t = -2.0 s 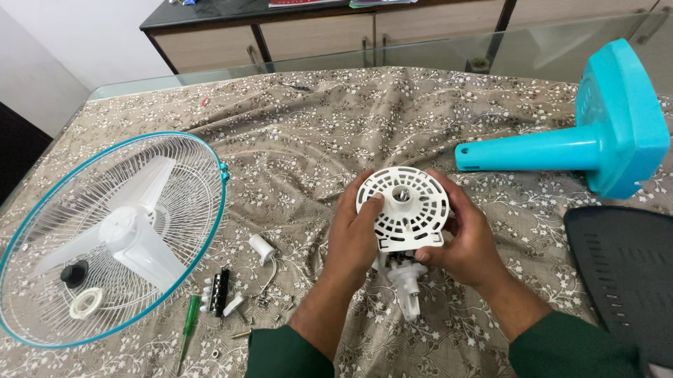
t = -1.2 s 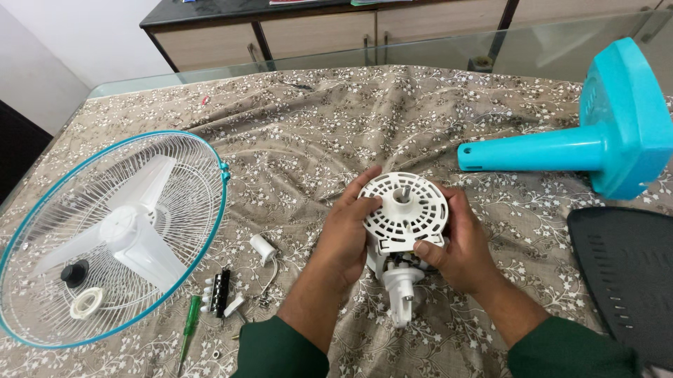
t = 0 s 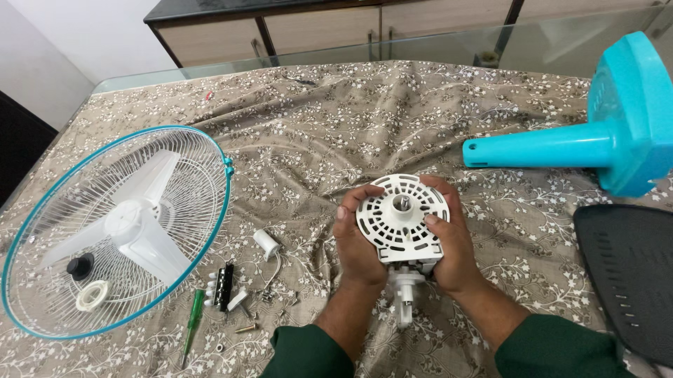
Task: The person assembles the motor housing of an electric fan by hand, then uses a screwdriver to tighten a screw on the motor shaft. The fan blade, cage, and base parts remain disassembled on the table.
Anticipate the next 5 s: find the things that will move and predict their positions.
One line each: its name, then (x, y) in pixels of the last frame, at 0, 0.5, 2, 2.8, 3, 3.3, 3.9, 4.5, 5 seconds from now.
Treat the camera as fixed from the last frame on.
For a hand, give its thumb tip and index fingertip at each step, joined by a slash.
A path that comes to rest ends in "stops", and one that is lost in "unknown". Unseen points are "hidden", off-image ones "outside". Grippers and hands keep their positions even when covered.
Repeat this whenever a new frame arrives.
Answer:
left hand: (340, 204)/(377, 192) (378, 240)/(368, 184) (400, 236)/(374, 178) (401, 245)/(373, 179) (401, 248)/(373, 179) (402, 247)/(373, 178) (402, 249)/(376, 178) (395, 257)/(375, 183) (375, 219)/(372, 183)
right hand: (430, 220)/(424, 180) (432, 220)/(429, 178) (426, 285)/(433, 175) (415, 269)/(429, 181) (414, 270)/(429, 181) (415, 268)/(430, 180) (426, 275)/(435, 181) (424, 252)/(422, 189) (428, 245)/(421, 186)

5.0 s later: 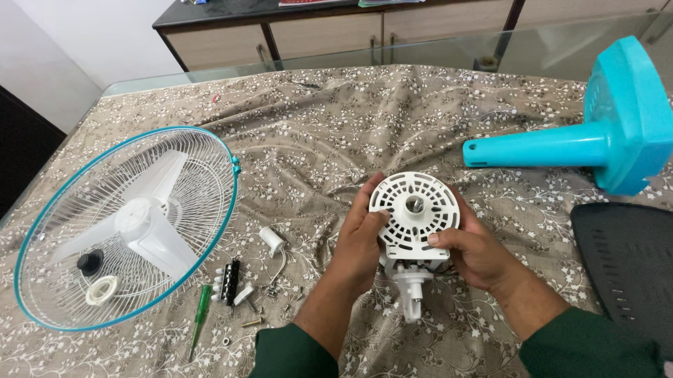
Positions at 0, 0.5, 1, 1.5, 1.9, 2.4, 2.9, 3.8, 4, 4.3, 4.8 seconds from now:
left hand: (382, 213)/(379, 178) (381, 190)/(393, 184) (384, 190)/(387, 174) (382, 190)/(386, 175) (372, 251)/(352, 212) (401, 260)/(398, 246) (400, 259)/(397, 243) (405, 249)/(383, 206) (404, 250)/(376, 211) (402, 245)/(383, 205) (428, 239)/(372, 191)
right hand: (433, 239)/(427, 182) (423, 190)/(411, 179) (427, 191)/(418, 182) (434, 191)/(416, 191) (440, 251)/(469, 209) (418, 262)/(415, 249) (418, 259)/(416, 247) (431, 251)/(445, 204) (433, 253)/(445, 204) (427, 246)/(446, 201) (416, 243)/(454, 196)

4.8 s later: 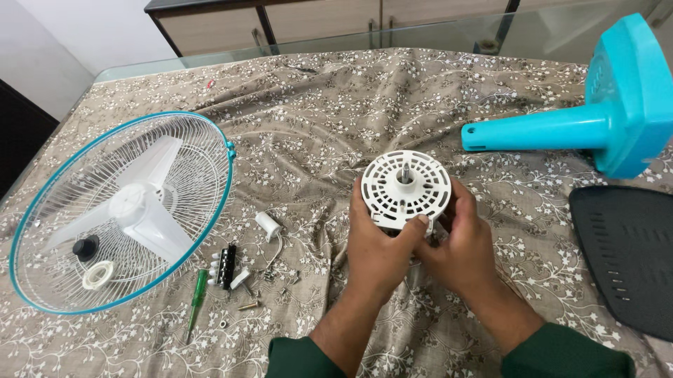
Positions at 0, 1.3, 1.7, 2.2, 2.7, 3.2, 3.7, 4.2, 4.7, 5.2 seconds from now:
white fan motor housing with wires: (406, 194) (413, 208) (424, 243) (434, 264) (437, 261) (421, 242) (400, 219) (402, 214) (403, 217) (398, 214)
left hand: (419, 219)/(364, 173) (404, 228)/(352, 181) (412, 256)/(380, 215) (428, 286)/(412, 218) (434, 279)/(421, 223) (383, 223)/(392, 203) (362, 194)/(375, 179) (363, 190)/(373, 178) (354, 188)/(381, 173) (349, 185)/(370, 180)
right hand: (409, 225)/(446, 177) (460, 207)/(466, 205) (493, 226)/(473, 228) (484, 235)/(467, 242) (489, 237)/(472, 237) (483, 227)/(480, 227) (431, 222)/(419, 181) (435, 217)/(420, 184) (443, 199)/(431, 188) (445, 198)/(436, 196)

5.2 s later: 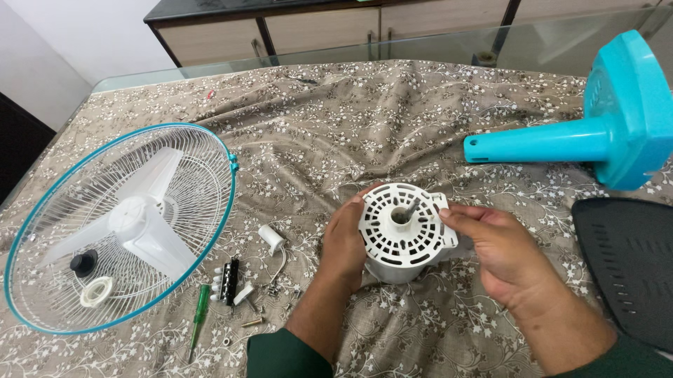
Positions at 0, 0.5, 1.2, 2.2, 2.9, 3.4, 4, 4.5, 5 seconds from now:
white fan motor housing with wires: (403, 231) (431, 262) (427, 249) (411, 237) (412, 239) (426, 237) stops
left hand: (353, 203)/(374, 196) (381, 242)/(403, 218) (374, 237)/(388, 212) (379, 228)/(382, 198) (388, 242)/(372, 214) (395, 210)/(403, 185) (390, 205)/(404, 185) (392, 202)/(407, 184) (412, 250)/(375, 230)
right hand: (450, 216)/(440, 213) (481, 233)/(459, 226) (470, 232)/(462, 234) (440, 232)/(439, 191) (459, 225)/(460, 224) (430, 187)/(421, 187) (432, 186)/(423, 189) (439, 183)/(432, 184) (454, 212)/(443, 217)

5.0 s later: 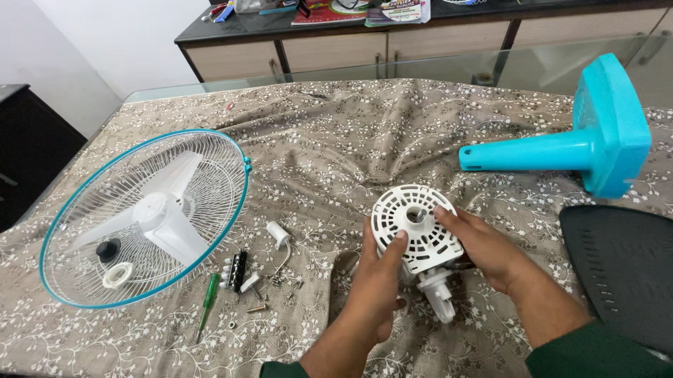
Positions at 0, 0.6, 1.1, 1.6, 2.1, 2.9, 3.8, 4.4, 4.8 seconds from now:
white fan motor housing with wires: (415, 231) (412, 213) (380, 204) (372, 198) (378, 195) (384, 196) stops
left hand: (401, 241)/(370, 225) (399, 244)/(373, 191) (374, 234)/(355, 198) (374, 232)/(359, 212) (381, 235)/(375, 231) (358, 276)/(341, 236) (280, 289)/(274, 278) (228, 327)/(223, 307) (226, 329)/(219, 320)
right hand: (441, 210)/(433, 216) (441, 222)/(439, 193) (399, 214)/(407, 181) (381, 218)/(374, 186) (398, 218)/(386, 190) (478, 256)/(485, 219) (487, 232)/(497, 222) (295, 298)/(289, 285) (307, 289)/(295, 272)

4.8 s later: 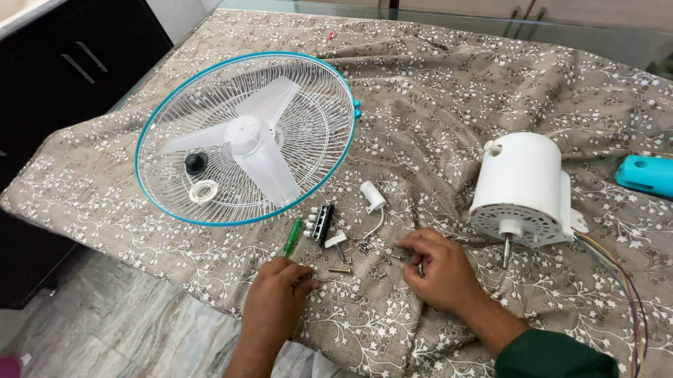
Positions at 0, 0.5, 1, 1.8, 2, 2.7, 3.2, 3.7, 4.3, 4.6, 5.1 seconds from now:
white fan motor housing with wires: (520, 190) (520, 190) (520, 190) (520, 190) (526, 194) (535, 200) (527, 204) (529, 202) (532, 203) (536, 198) (546, 196)
small metal screw: (401, 255) (396, 255) (398, 255) (614, 314) hidden hidden hidden (565, 273) (551, 240) (567, 232) (579, 218)
left hand: (317, 284)/(309, 272) (321, 270)/(319, 260) (341, 276)/(332, 263) (509, 279)/(500, 257) (518, 249)/(521, 267) (545, 246)/(554, 269) (534, 259)/(552, 279) (536, 257)/(545, 273) (538, 261)/(550, 280) (538, 247)/(550, 269) (549, 229)/(561, 245)
right hand: (406, 269)/(396, 247) (399, 266)/(399, 258) (405, 265)/(403, 256) (636, 341)/(627, 322) outside (670, 352)/(645, 360) outside (580, 282)/(579, 279) (561, 246)/(568, 244) (578, 238)/(587, 231) (592, 226)/(595, 218)

